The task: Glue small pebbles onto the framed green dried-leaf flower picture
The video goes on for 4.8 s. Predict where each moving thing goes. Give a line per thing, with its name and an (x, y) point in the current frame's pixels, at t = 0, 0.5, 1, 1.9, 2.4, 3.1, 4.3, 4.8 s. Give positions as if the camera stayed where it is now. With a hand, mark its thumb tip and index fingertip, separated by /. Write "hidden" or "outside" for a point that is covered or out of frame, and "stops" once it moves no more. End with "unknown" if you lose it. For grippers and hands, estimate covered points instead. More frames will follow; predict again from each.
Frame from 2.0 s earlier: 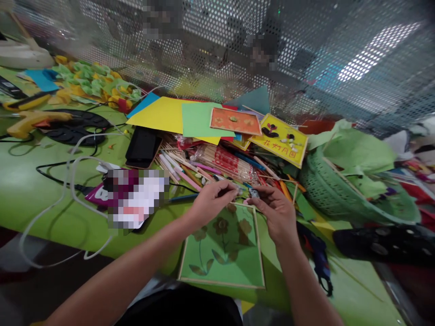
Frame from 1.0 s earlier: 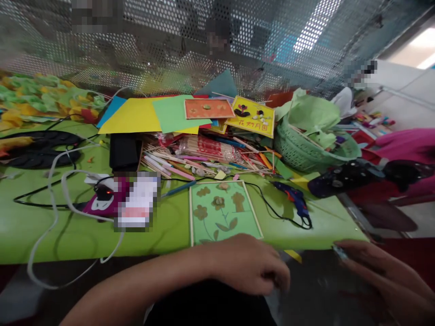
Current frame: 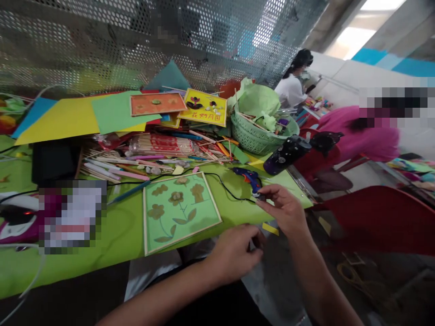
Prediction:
blue hot glue gun: (251, 177) (251, 177) (251, 177) (251, 178) (251, 176) (269, 169) (228, 160) (225, 163)
small dark speckled pebble: (256, 196) (235, 201) (212, 186) (187, 164) (187, 166) (186, 166) (180, 161) (181, 164)
left hand: (259, 251)/(263, 246) (238, 200)/(235, 198) (215, 186)/(216, 178) (188, 165)/(187, 157) (188, 168)/(188, 160) (186, 168)/(186, 159) (180, 165)/(180, 156) (186, 167)/(185, 160)
right hand: (257, 201)/(260, 192) (241, 201)/(238, 200) (220, 192)/(219, 185) (256, 182)/(263, 181) (250, 181)/(258, 175) (272, 179)/(267, 176) (224, 167)/(217, 170) (222, 169)/(215, 170)

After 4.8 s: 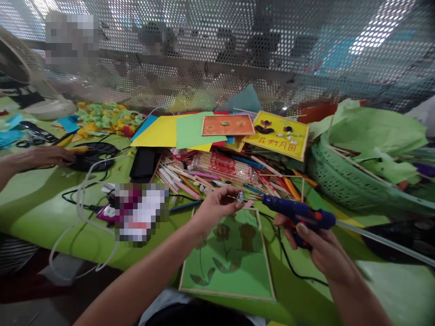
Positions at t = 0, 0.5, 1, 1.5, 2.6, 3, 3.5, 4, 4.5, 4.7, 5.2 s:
blue hot glue gun: (301, 216) (297, 216) (298, 215) (296, 216) (292, 216) (293, 214) (293, 216) stops
right hand: (296, 224)/(283, 219) (288, 228)/(279, 226) (286, 228)/(279, 228) (286, 226)/(279, 230) (283, 225)/(278, 230) (284, 224)/(278, 228) (283, 225)/(278, 232) stops

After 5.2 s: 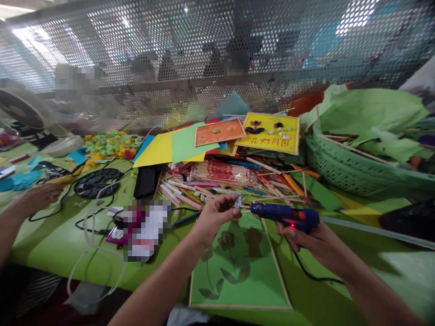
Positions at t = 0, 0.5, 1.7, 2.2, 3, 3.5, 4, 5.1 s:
blue hot glue gun: (290, 216) (292, 214) (293, 214) (336, 206) (377, 212) (376, 209) (372, 208) (373, 212)
small dark speckled pebble: (239, 202) (240, 205) (240, 204) (243, 211) (247, 230) (250, 230) stops
left hand: (242, 211)/(240, 198) (245, 215)/(243, 201) (239, 207)/(241, 199) (247, 220)/(244, 208) (249, 237)/(253, 229) (253, 237)/(253, 231) (253, 235)/(251, 235) (250, 237)/(256, 229)
right hand: (283, 228)/(282, 233) (283, 225)/(283, 231) (284, 226)/(284, 232) (309, 211)/(300, 219) (337, 211)/(319, 218) (341, 212)/(321, 219) (335, 211)/(317, 219) (328, 210)/(311, 215)

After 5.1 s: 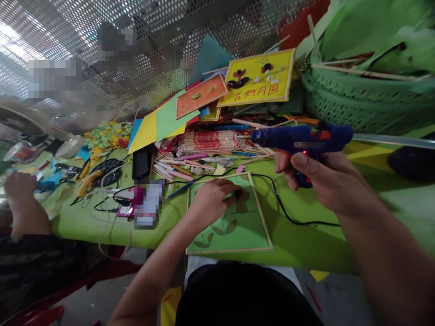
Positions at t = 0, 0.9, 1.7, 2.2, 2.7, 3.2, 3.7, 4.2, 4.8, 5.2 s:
blue hot glue gun: (304, 142) (285, 144) (293, 181) (296, 195) (264, 194) stops
small pale greenish pebble: hidden hidden hidden hidden hidden (203, 163) (219, 176) stops
left hand: (234, 198)/(241, 190) (239, 198)/(243, 195) (195, 180)/(199, 174) (191, 175)/(195, 172) (199, 164)/(202, 163) (201, 164)/(207, 162) (215, 179)/(220, 175) (214, 178)/(221, 180) (218, 180)/(222, 186) (218, 180)/(216, 188)

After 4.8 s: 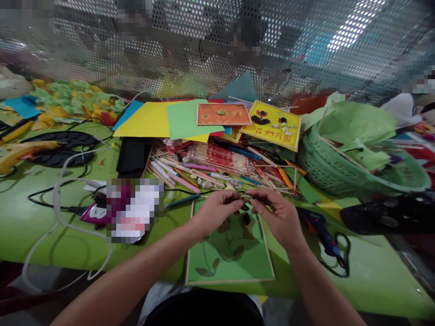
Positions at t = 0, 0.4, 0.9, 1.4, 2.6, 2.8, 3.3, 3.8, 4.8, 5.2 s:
left hand: (249, 203)/(245, 208) (246, 202)/(239, 210) (245, 206)/(253, 197) (245, 206)/(252, 198) (244, 206)/(251, 199) (245, 206)/(251, 198) (243, 206)/(250, 198) (243, 205)/(250, 199) (248, 201)/(250, 196) (248, 198)/(245, 196)
right hand: (253, 201)/(248, 194) (250, 200)/(254, 204) (251, 201)/(255, 212) (251, 201)/(254, 213) (251, 201)/(248, 209) (252, 201)/(249, 209) (250, 202)/(248, 209) (249, 201)/(247, 208) (252, 198)/(253, 209) (249, 199)/(249, 196)

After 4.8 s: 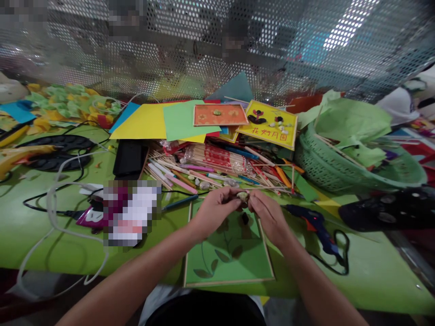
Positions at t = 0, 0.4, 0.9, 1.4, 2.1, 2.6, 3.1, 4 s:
left hand: (245, 201)/(247, 196) (244, 198)/(242, 196) (243, 199)/(247, 195) (241, 198)/(243, 203) (240, 198)/(243, 204) stops
right hand: (249, 198)/(250, 209) (246, 199)/(246, 196) (248, 200)/(246, 194) (247, 202)/(247, 198) stops

